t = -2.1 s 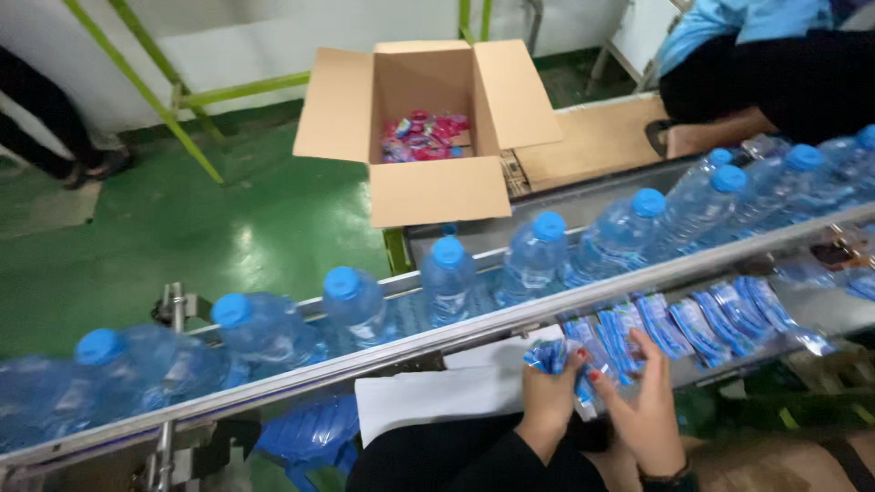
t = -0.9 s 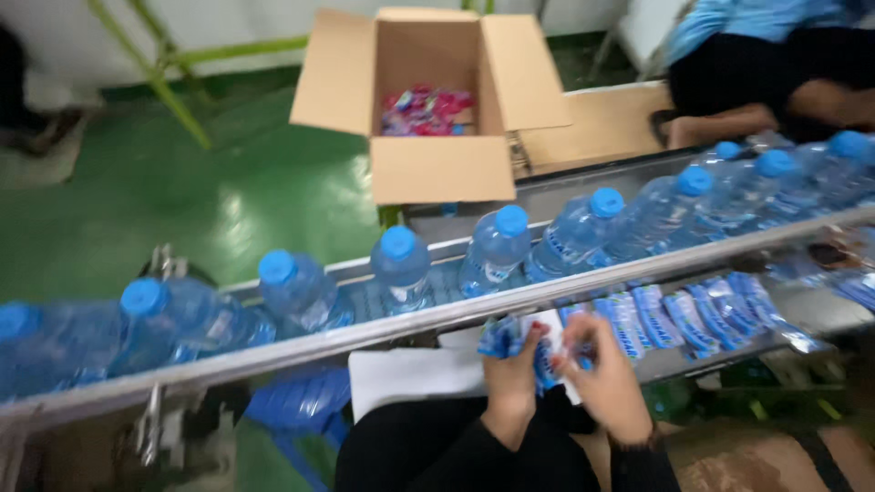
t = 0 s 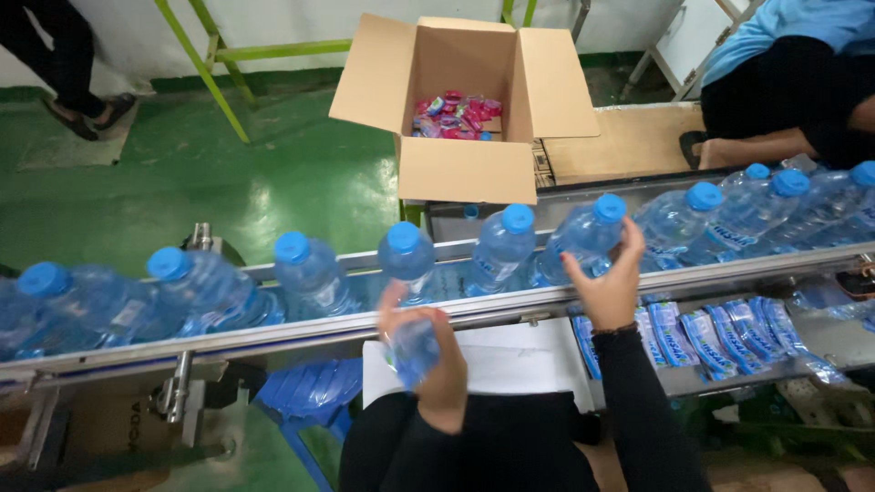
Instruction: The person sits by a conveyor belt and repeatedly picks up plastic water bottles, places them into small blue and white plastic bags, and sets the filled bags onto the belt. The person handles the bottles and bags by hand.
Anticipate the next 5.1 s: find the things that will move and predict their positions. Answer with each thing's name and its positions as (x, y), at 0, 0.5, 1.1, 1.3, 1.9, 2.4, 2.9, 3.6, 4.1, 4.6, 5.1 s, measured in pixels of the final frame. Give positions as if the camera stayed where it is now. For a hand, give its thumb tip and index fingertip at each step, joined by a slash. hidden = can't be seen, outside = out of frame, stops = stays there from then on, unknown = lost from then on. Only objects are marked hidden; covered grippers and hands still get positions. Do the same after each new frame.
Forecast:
bunch of blue and white plastic sleeves: (412, 348) (533, 348) (601, 348) (591, 355) (588, 370) (579, 375) (580, 372) (573, 363) (573, 364) (569, 361) (565, 364)
blue and white plastic sleeve: hidden (566, 369) (733, 196) (702, 227) hidden hidden hidden hidden hidden hidden hidden
blue and white plastic sleeve: hidden hidden hidden hidden (617, 388) outside (775, 213) hidden hidden hidden hidden
blue and white plastic sleeve: hidden hidden hidden hidden hidden hidden hidden hidden hidden (589, 380) (696, 225)
left hand: (447, 309)/(431, 304) (564, 338)/(549, 332) (619, 328)/(625, 327) (607, 334)/(615, 336) (615, 354)/(588, 349) (604, 360)/(600, 359) (608, 364)/(603, 359) (603, 358)/(598, 356) (584, 350)/(597, 344) (591, 345)/(582, 342) (574, 343)/(584, 334)
right hand: (564, 256)/(630, 218) (574, 370)/(575, 364) (717, 203)/(758, 200) (668, 230)/(759, 214) (624, 378)/(626, 383) outside (735, 216)/(850, 192) (750, 164)/(759, 165) (657, 200)/(674, 188) (593, 384)/(599, 379) (691, 240)/(685, 249)

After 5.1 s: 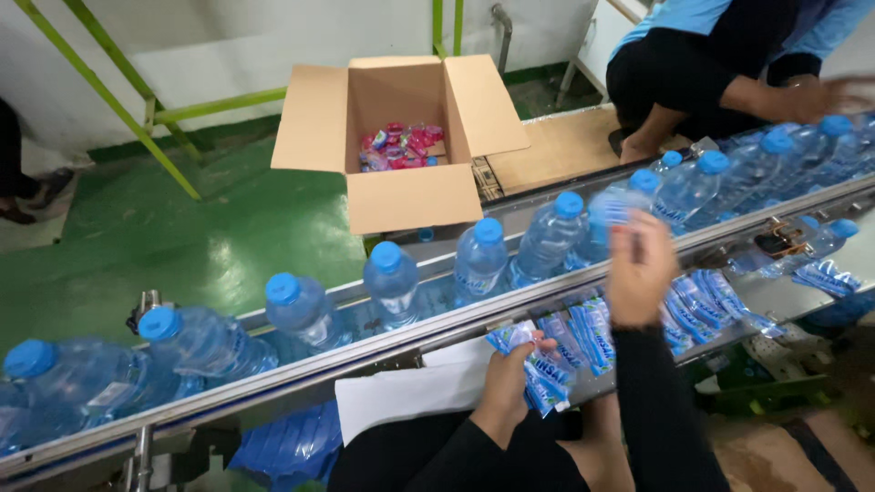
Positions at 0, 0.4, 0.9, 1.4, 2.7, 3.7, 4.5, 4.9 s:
bunch of blue and white plastic sleeves: (530, 364) (515, 353) (542, 387) (539, 376) (535, 369) (415, 404) (393, 405) (385, 408)
blue and white plastic sleeve: hidden hidden (591, 345) (728, 312) (546, 186) hidden hidden hidden
left hand: (535, 342)/(544, 332) (513, 333)/(526, 330) (556, 359)/(549, 370) (548, 347)/(553, 354) (543, 342)/(549, 345) (403, 375)/(414, 365) (394, 376)/(394, 375) (394, 379)/(396, 374)
right hand: (613, 230)/(610, 238) (540, 273)/(595, 227) (626, 339)/(622, 340) (759, 307)/(749, 312) (548, 182)/(549, 181) (419, 318)/(467, 257) (402, 287)/(433, 252) (399, 394)/(411, 357)

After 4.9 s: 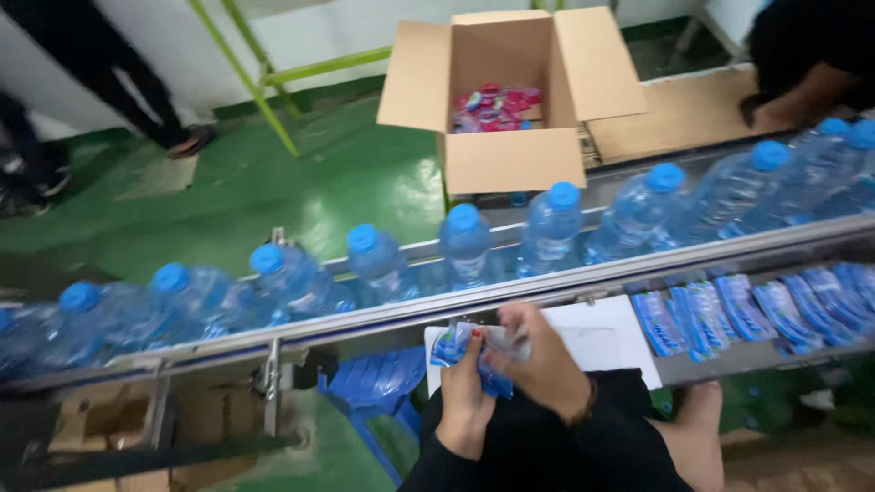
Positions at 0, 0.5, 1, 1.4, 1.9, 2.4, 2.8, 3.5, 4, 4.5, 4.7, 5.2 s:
bunch of blue and white plastic sleeves: (469, 359) (535, 371) (541, 345) (570, 336) (526, 289) (529, 338) (605, 362) (609, 338) (599, 337) (602, 337) (600, 335) (579, 329)
blue and white plastic sleeve: (502, 343) (725, 243) (612, 221) hidden hidden hidden hidden hidden hidden hidden hidden hidden
blue and white plastic sleeve: hidden hidden hidden (598, 344) (625, 171) hidden hidden hidden hidden hidden hidden hidden
blue and white plastic sleeve: hidden hidden hidden hidden hidden hidden (629, 377) (691, 195) hidden hidden hidden hidden
blue and white plastic sleeve: hidden hidden hidden hidden hidden hidden hidden hidden hidden (757, 209) (642, 194) hidden
left hand: (479, 334)/(481, 330) (542, 346)/(547, 334) (548, 323)/(551, 314) (577, 314)/(571, 315) (564, 284)/(484, 252) (530, 317)/(537, 310) (627, 334)/(611, 327) (621, 317)/(625, 310) (608, 315)/(597, 302) (613, 313)/(610, 304) (607, 308)/(608, 302) (604, 316)/(597, 310)
right hand: (491, 346)/(502, 314) (744, 259)/(736, 276) (594, 238)/(677, 193) (599, 341)/(599, 337) (636, 198)/(653, 196) (568, 319)/(591, 289) (642, 362)/(643, 359) (682, 204)/(736, 177) (625, 256)/(683, 196) (752, 231)/(743, 234) (639, 207)/(670, 199) (619, 342)/(622, 336)

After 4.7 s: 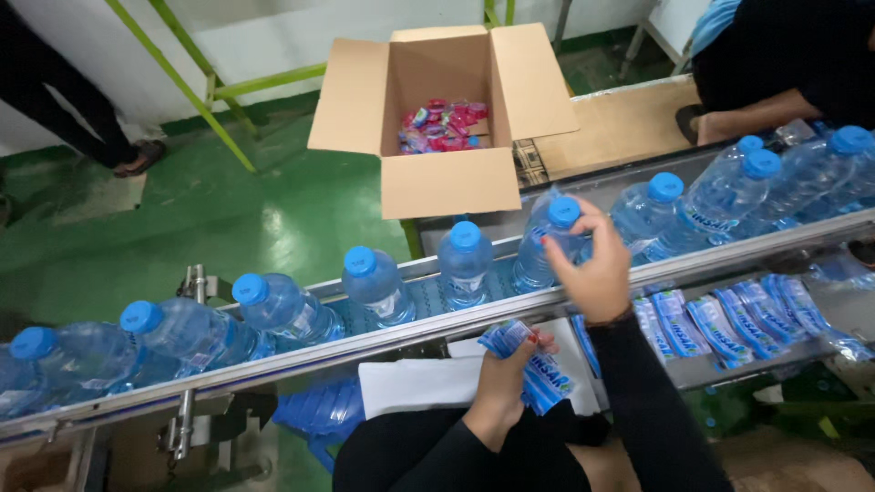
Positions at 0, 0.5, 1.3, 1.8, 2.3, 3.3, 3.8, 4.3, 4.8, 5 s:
bunch of blue and white plastic sleeves: (528, 364) (511, 356) (537, 368) (516, 357) (531, 367) (523, 377) (528, 374) (547, 377) (556, 381) (555, 382)
blue and white plastic sleeve: hidden (539, 375) (664, 210) hidden hidden hidden hidden hidden hidden hidden
blue and white plastic sleeve: hidden hidden hidden (545, 375) (718, 190) outside outside (722, 170) (649, 196) (627, 196)
left hand: (534, 336)/(536, 329) (535, 342)/(529, 336) (549, 344)/(552, 341) (539, 342)/(533, 337) (538, 344)/(545, 334) (536, 357)/(539, 350) (540, 357)/(545, 348) (559, 354)/(565, 349) (569, 355)/(576, 357) (565, 357)/(576, 358)
right hand: (550, 238)/(578, 230) (546, 370)/(550, 364) (636, 216)/(719, 180) (550, 376)/(554, 363) (730, 194)/(741, 217) outside outside (706, 187)/(726, 202) (628, 215)/(666, 179) (627, 211)/(651, 179)

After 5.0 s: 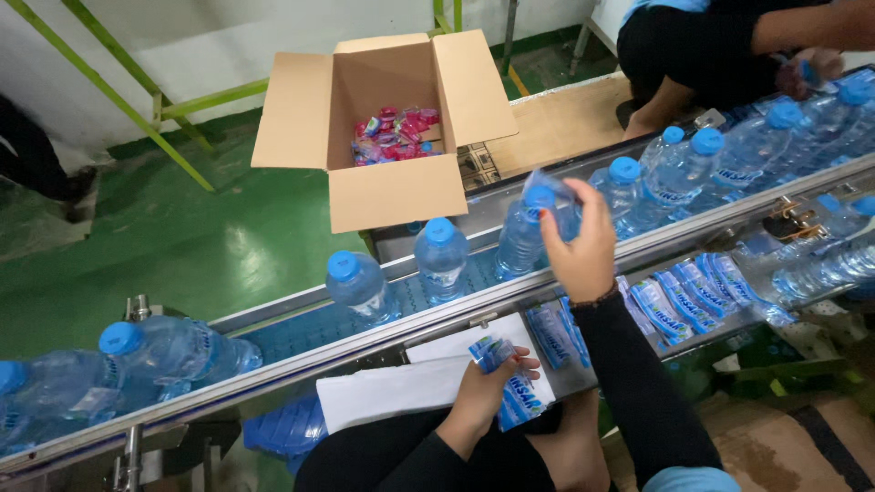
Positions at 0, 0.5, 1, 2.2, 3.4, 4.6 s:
bunch of blue and white plastic sleeves: (507, 380) (495, 368) (472, 368) (480, 388) (472, 359) (440, 373)
blue and white plastic sleeve: hidden hidden hidden (504, 397) (501, 363) hidden
left hand: (515, 355)/(525, 354) (497, 345)/(506, 340) (475, 341)/(477, 330) (488, 363)/(489, 360) (483, 341)/(474, 341) (440, 349)/(445, 339)
right hand: (549, 213)/(567, 182) (511, 302)/(569, 248) (580, 297)/(574, 303) (521, 391)/(515, 387) (503, 374)/(505, 357) (444, 293)/(499, 243)

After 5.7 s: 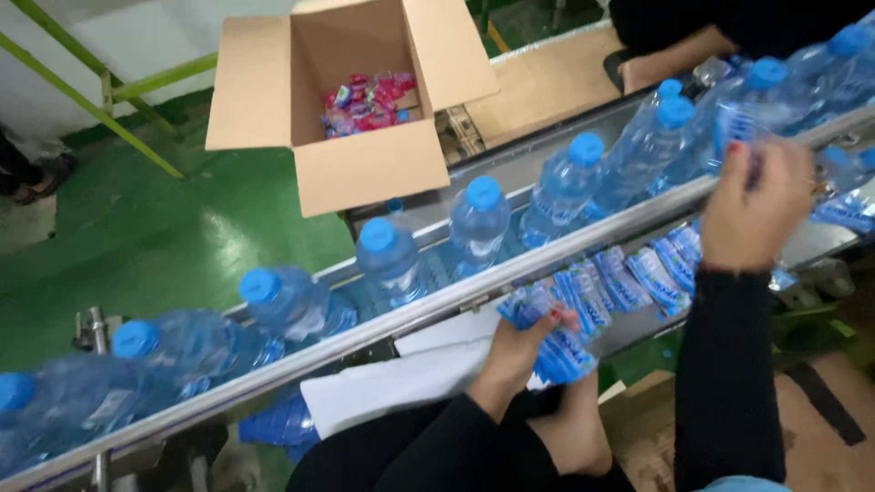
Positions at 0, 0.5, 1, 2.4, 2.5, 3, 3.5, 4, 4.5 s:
bunch of blue and white plastic sleeves: (550, 331) (528, 342) (510, 331) (499, 352) (504, 353) (508, 353) (523, 356) (516, 353) (518, 350)
blue and white plastic sleeve: (740, 134) (591, 192) hidden hidden hidden hidden hidden hidden hidden
blue and white plastic sleeve: hidden hidden hidden (528, 366) (536, 368) (535, 373) (703, 114) (630, 125) (555, 130)
left hand: (558, 311)/(561, 314) (541, 315)/(544, 310) (535, 310)/(519, 304) (500, 326)/(497, 305) (511, 327)/(513, 317) (514, 325)/(511, 314) (509, 323)/(519, 306) (511, 323)/(521, 315) (510, 321)/(522, 313)
right hand: (742, 142)/(739, 168) (580, 217)/(658, 171) (536, 336)/(542, 326) (521, 364)/(528, 357) (538, 360)/(537, 354) (548, 357)/(544, 353) (745, 125)/(742, 133) (631, 142)/(631, 133) (551, 131)/(556, 123)

